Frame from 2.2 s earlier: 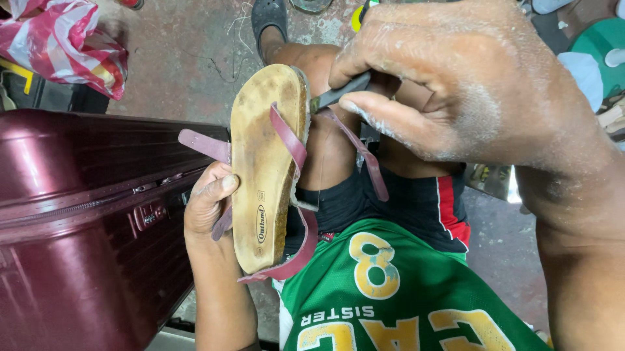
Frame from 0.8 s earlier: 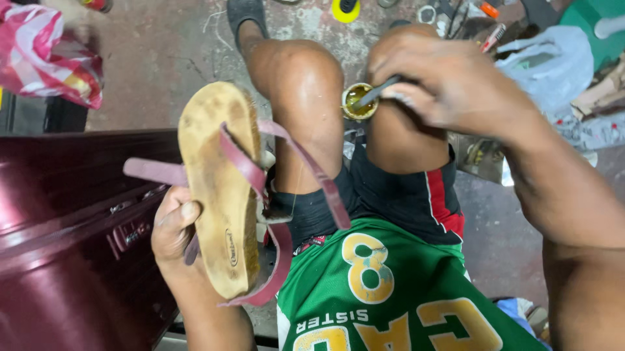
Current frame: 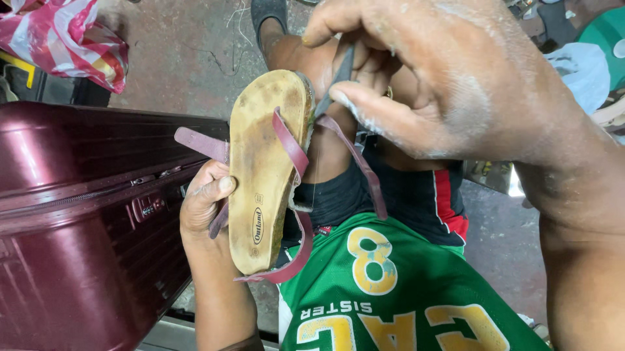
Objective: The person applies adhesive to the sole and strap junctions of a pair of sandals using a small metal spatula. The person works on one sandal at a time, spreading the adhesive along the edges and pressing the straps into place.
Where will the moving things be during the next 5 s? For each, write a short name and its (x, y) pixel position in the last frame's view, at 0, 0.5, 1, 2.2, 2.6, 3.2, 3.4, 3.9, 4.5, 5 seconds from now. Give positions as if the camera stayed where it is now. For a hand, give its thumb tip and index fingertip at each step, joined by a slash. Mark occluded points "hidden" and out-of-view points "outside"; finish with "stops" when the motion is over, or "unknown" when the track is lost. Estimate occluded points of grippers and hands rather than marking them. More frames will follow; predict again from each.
small metal spatula: (338, 80) (324, 77) (321, 79) (355, 86) (358, 104) (346, 112) (336, 111) (331, 114) (338, 106) (330, 123)
left hand: (228, 183)/(259, 174) (225, 183)/(256, 174) (227, 183)/(260, 173) (241, 184)/(252, 167) (239, 184)/(249, 168) (232, 169)/(242, 169) (234, 166)/(244, 166) (234, 166)/(241, 165) (234, 170)/(240, 170) (232, 172)/(237, 171)
right hand: (349, 91)/(335, 32) (324, 99)/(313, 57) (333, 86)/(328, 58) (379, 87)/(375, 67) (365, 109)/(365, 88) (379, 121)/(367, 113) (371, 122)/(357, 113) (353, 124)/(346, 118) (365, 120)/(360, 106) (359, 136)/(349, 128)

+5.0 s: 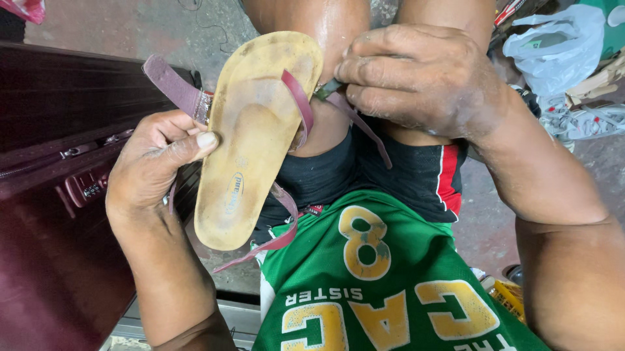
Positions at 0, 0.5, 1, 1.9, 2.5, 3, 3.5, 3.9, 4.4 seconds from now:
tan sandal with maroon straps: (252, 140) (252, 142) (160, 50) (155, 2) (167, 8) (169, 16) (175, 30) stops
small metal spatula: (333, 86) (334, 79) outside outside (549, 65) (551, 46) (562, 15) (517, 7) (451, 32)
left hand: (205, 140)/(211, 138) (202, 143)/(211, 141) (136, 82)/(162, 64) (146, 13)/(172, 17) (159, 15)/(181, 19) (157, 21)/(192, 30) (165, 47)/(204, 48) (214, 68)/(226, 61) (275, 104)/(206, 24)
right hand: (368, 105)/(357, 93) (372, 97)/(365, 82) outside (526, 29)/(544, 18) (539, 76)/(549, 72) (541, 60)/(544, 60) (538, 40)/(558, 25) (498, 45)/(528, 9) (458, 45)/(456, 30)

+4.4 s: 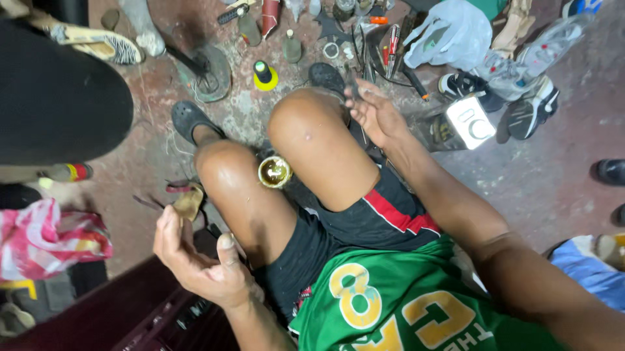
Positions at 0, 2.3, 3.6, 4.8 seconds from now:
tan sandal with maroon straps: hidden hidden (106, 147) (58, 247)
small metal spatula: (353, 86) hidden (216, 144) (298, 144)
left hand: (228, 236)/(169, 217) (186, 139)/(151, 126) (157, 212)/(166, 211) (94, 298)/(100, 285)

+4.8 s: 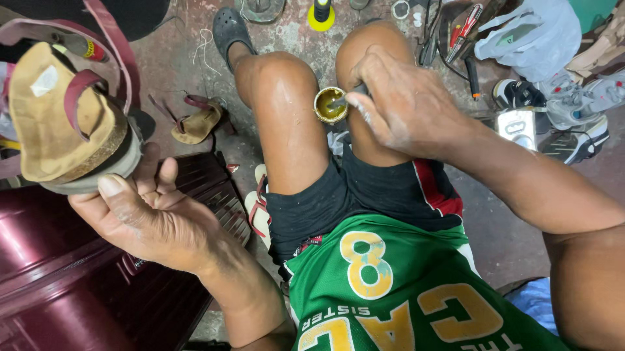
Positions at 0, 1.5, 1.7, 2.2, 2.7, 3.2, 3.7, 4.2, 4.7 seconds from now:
tan sandal with maroon straps: (70, 115) (114, 133) (120, 110) (160, 108) (144, 120) (159, 112) (172, 107) (189, 88) (138, 96)
small metal spatula: (352, 95) (364, 100) (407, 112) (449, 118) (229, 181) (231, 146) (217, 159) (189, 144) (342, 83)
left hand: (97, 181)/(104, 171) (131, 218)/(101, 172) (143, 216)/(114, 155) (152, 215)/(143, 155) (186, 172)/(179, 168) (209, 162)/(196, 156) (226, 151)/(213, 150) (264, 141)/(244, 143) (174, 155)/(170, 167)
right hand: (352, 101)/(360, 80) (390, 82)/(380, 81) (445, 95)/(423, 95) (488, 103)/(460, 98) (298, 180)/(245, 182) (286, 164)/(229, 147) (284, 174)/(221, 170) (248, 170)/(190, 156) (382, 122)/(366, 86)

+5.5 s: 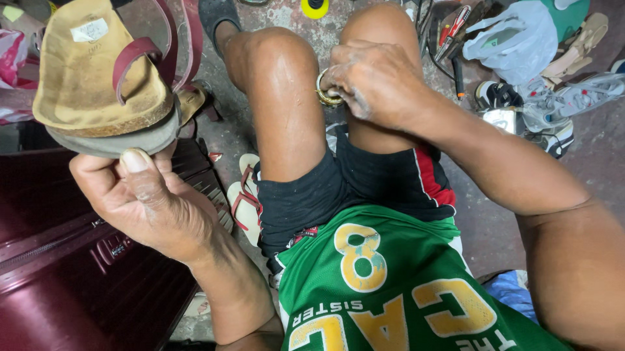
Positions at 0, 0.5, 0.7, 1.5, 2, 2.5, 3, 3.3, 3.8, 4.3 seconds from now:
tan sandal with maroon straps: (103, 78) (112, 77) (130, 65) (161, 53) (189, 51) (201, 45) (193, 38) (196, 29) (164, 49) (112, 59)
small metal spatula: (334, 94) (374, 90) (548, 6) (232, 89) (223, 106) (216, 97) (197, 89) (185, 72) (326, 68) (343, 83)
left hand: (128, 160)/(131, 155) (139, 150)/(142, 153) (156, 128)/(161, 129) (196, 113)/(189, 112) (238, 114)/(224, 112) (253, 99)/(236, 100) (265, 95)/(241, 89) (266, 90)/(245, 83) (180, 108)/(171, 96) (129, 138)/(135, 132)
right hand: (343, 90)/(332, 87) (401, 68)/(391, 65) (543, 7)/outside (307, 111)/(255, 79) (285, 136)/(228, 111) (277, 118)/(232, 108) (261, 109)/(205, 97) (264, 98)/(214, 83) (357, 85)/(346, 62) (349, 87)/(342, 77)

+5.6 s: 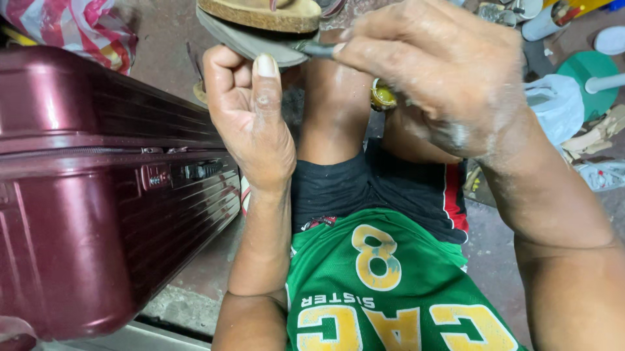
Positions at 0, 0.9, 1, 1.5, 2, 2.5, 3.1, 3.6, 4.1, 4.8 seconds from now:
tan sandal with maroon straps: (259, 16) (260, 16) (264, 14) (266, 26) (223, 16) (232, 18) (239, 24) (256, 33) (251, 12) (260, 13)
small metal spatula: (318, 49) (342, 60) (333, 64) (305, 73) (434, 71) (415, 84) (389, 102) (260, 73) (450, 38) (266, 47)
left hand: (263, 62)/(261, 61) (270, 76)/(264, 73) (276, 77)/(269, 73) (283, 88)/(274, 82) (218, 90)/(219, 83) (223, 81)/(225, 85) (244, 80)/(240, 78) (275, 95)/(268, 90) (260, 73)/(251, 68) (303, 85)/(288, 76)
right hand: (389, 79)/(351, 51) (385, 109)/(362, 62) (387, 114)/(361, 69) (350, 115)/(319, 73) (453, 91)/(461, 66) (386, 108)/(383, 100) (433, 89)/(431, 76) (327, 102)/(291, 74) (474, 42)/(470, 31) (336, 85)/(306, 51)

